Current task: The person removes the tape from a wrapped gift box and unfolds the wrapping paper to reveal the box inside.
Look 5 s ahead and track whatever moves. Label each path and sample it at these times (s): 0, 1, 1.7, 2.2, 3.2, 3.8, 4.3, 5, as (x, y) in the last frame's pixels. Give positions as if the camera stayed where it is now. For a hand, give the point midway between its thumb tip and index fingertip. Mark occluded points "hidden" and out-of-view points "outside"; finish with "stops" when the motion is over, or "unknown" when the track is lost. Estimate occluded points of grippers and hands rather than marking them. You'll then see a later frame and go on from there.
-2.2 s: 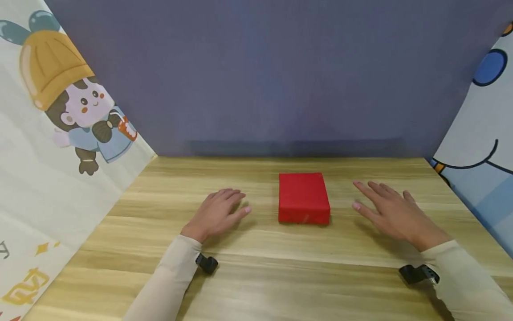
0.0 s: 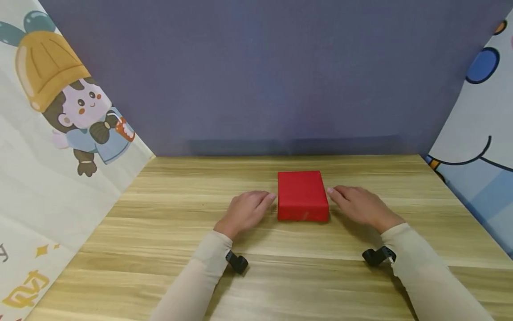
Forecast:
left hand: (274, 203) (285, 191) (286, 194) (284, 191) (284, 188) (281, 188) (282, 190) (284, 194)
right hand: (332, 192) (323, 189) (323, 190) (323, 187) stops

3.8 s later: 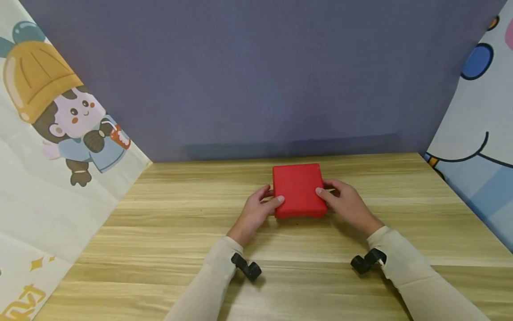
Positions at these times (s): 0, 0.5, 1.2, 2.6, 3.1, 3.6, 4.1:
red wrapped gift box: (299, 191) (298, 191) (297, 193) (296, 187) (304, 192) (308, 199) (307, 197)
left hand: (279, 191) (280, 193) (282, 197) (281, 190) (287, 195) stops
right hand: (321, 187) (320, 187) (321, 187) (332, 177) (332, 183) (333, 185) (329, 188)

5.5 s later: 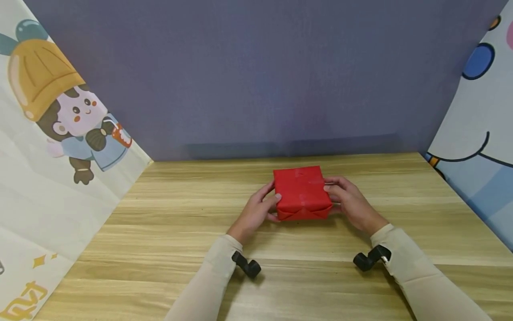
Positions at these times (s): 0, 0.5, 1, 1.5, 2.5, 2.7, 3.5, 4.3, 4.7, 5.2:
right hand: (327, 184) (327, 186) (327, 189) (326, 189) (327, 186) (325, 187) (319, 192) (322, 191) (325, 189) (329, 186)

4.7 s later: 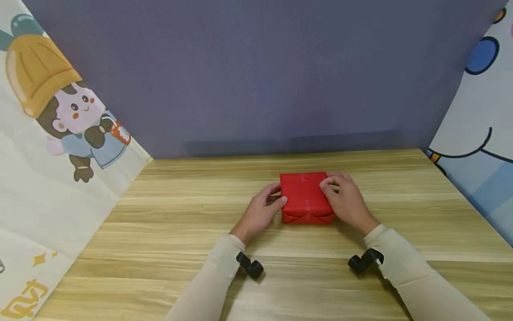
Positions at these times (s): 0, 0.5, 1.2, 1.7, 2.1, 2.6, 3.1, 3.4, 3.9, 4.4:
right hand: (325, 186) (330, 183) (337, 180) (340, 180) (341, 182) (340, 183) (341, 184) (339, 186) stops

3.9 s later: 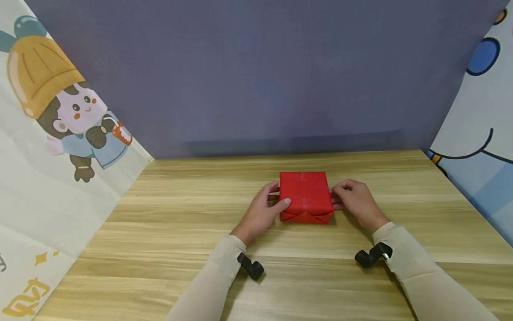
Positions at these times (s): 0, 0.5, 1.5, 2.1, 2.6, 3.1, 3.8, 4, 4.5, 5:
right hand: (337, 190) (340, 189) (328, 181) (329, 183) (332, 183) (335, 185) (336, 186) (333, 185) (330, 183) (324, 183)

